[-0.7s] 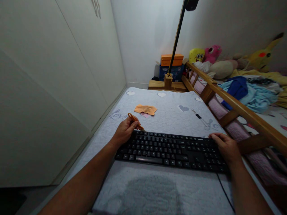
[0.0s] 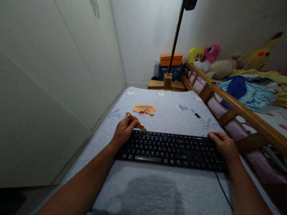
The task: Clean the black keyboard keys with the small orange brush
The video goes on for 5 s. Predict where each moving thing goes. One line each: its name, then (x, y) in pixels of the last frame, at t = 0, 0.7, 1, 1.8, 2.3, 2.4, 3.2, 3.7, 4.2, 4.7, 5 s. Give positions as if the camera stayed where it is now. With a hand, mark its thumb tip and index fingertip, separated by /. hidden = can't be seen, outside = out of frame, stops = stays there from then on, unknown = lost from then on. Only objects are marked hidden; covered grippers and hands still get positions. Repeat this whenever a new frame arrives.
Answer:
small orange brush: (136, 122) (132, 121) (128, 121) (124, 119) (123, 121) (123, 122) (123, 121) (122, 122) (119, 128) stops
left hand: (138, 121)/(137, 122) (134, 120)/(134, 122) (130, 120)/(130, 121) (128, 117)/(125, 119) (126, 118)/(125, 116) (126, 118)/(125, 116) (124, 118)/(123, 115) (125, 118)/(123, 116) (120, 123)/(117, 120) stops

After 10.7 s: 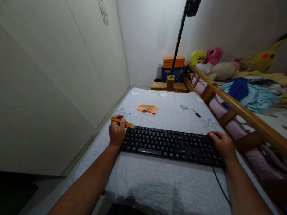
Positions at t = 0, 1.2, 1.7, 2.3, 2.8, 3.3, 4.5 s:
left hand: (124, 118)/(123, 118) (125, 116)/(124, 117) (129, 114)/(126, 116) (130, 117)/(128, 117) (129, 117)/(128, 119) (126, 118)/(127, 120) (126, 117)/(126, 121)

